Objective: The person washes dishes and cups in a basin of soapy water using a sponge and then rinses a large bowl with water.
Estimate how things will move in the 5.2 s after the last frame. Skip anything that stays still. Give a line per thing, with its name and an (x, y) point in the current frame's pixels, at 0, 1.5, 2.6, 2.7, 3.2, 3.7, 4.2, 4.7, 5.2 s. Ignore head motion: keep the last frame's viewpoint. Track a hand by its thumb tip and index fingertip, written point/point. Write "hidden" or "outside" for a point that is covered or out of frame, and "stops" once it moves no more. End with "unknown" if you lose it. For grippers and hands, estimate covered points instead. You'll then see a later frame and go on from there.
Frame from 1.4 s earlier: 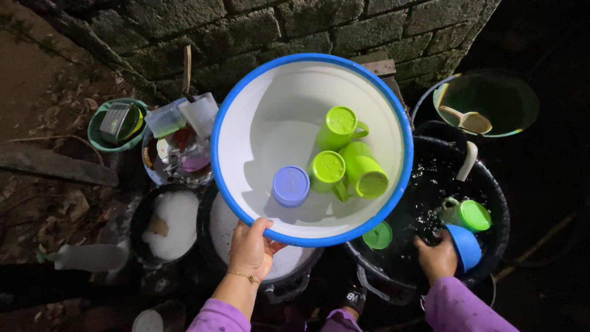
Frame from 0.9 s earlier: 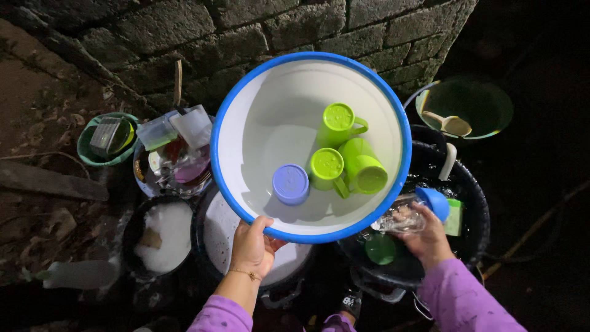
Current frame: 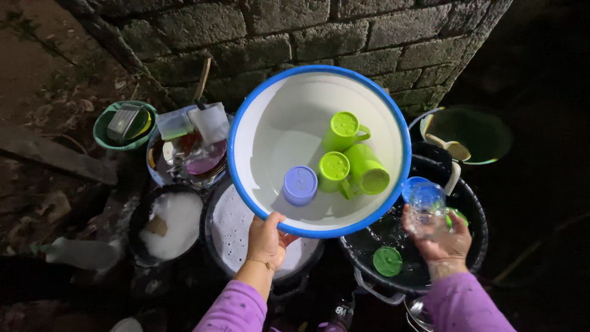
white basin with blue rim: (319, 151) (312, 156) (310, 158) (315, 158) (337, 160) (344, 163) (353, 163) (316, 147) (307, 157)
clear glass mug: (427, 208) (300, 152) (299, 151) (305, 152) (329, 150) (333, 153) (345, 151) (308, 142) (301, 149)
clear glass mug: hidden hidden (398, 212) (412, 209) (470, 191) (425, 144) (307, 172) (284, 167) (277, 173)
left hand: (282, 216)/(279, 200) (282, 218)/(277, 206) (282, 220)/(281, 216) (286, 220)/(283, 214) (302, 218)/(299, 208) (304, 217)/(296, 201) (304, 215)/(302, 203) (284, 210)/(281, 198) (276, 217)/(273, 205)
right hand: (453, 211)/(431, 196) (407, 220)/(405, 214) (394, 225)/(413, 199) (405, 217)/(429, 193) (453, 200)/(498, 175) (409, 153)/(462, 123) (301, 179)/(313, 146) (416, 223)/(415, 218) (380, 239)/(380, 215)

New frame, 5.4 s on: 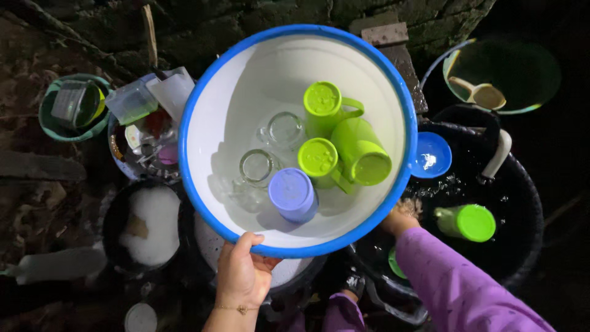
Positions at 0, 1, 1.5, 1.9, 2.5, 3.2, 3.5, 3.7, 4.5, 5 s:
white basin with blue rim: (298, 141) (305, 159) (314, 169) (335, 174) (357, 199) (372, 213) (344, 183) (316, 170) (288, 169) (319, 176)
clear glass mug: (284, 131) (292, 146) (302, 153) (324, 158) (341, 181) (351, 196) (329, 172) (307, 159) (282, 157) (310, 161)
clear glass mug: (254, 172) (261, 185) (268, 192) (285, 189) (297, 204) (304, 215) (286, 197) (269, 189) (249, 191) (273, 192)
clear glass mug: hidden hidden (503, 213) (589, 203) (454, 104) (382, 144) (344, 129) (317, 117) (285, 115) (319, 117)
pale mug with bright green base: (466, 222) (466, 222) (466, 222) (466, 222) (466, 222) (466, 222) (466, 222) (466, 222) (450, 212) (554, 216)
left hand: (257, 238)/(257, 218) (263, 249)/(262, 232) (266, 262)/(261, 237) (280, 256)/(274, 232) (280, 270)/(280, 243) (277, 283)/(279, 257) (267, 261)/(271, 251) (259, 257)/(259, 241) (244, 260)/(244, 244) (263, 265)/(258, 234)
right hand: (372, 221)/(371, 197) (392, 203)/(392, 188) (567, 205)/(511, 184) outside (521, 59)/(475, 63) (372, 123)/(361, 115) (543, 77)/(531, 63) (518, 169)/(516, 163) (436, 222)/(469, 196) (521, 212)/(589, 177)

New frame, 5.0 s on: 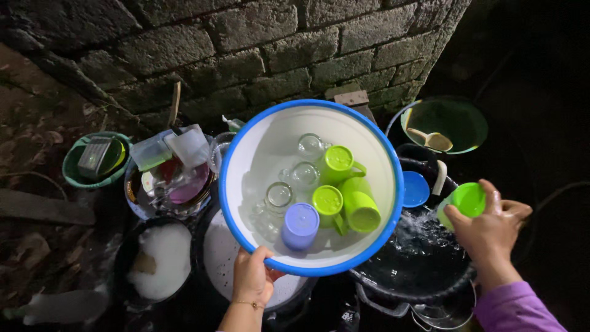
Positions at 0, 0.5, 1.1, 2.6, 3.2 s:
white basin with blue rim: (311, 187) (325, 195) (305, 186) (318, 175) (336, 196)
clear glass mug: (304, 176) (318, 183) (297, 175) (311, 163) (324, 182)
clear glass mug: (277, 199) (289, 202) (271, 198) (282, 188) (294, 200)
clear glass mug: (310, 147) (327, 154) (302, 145) (316, 129) (336, 151)
clear glass mug: hidden hidden hidden (425, 220) (454, 132)
pale mug with bright green base: (462, 206) (400, 171) (329, 152) (346, 140) (364, 167)
left hand: (269, 252)/(265, 232) (279, 253)/(276, 235) (261, 249)/(261, 241) (271, 243)/(270, 231) (277, 253)/(278, 232)
right hand: (449, 210)/(485, 184) (392, 185)/(415, 142) (424, 200)/(426, 205) (439, 215)/(420, 215) (486, 126)/(476, 131)

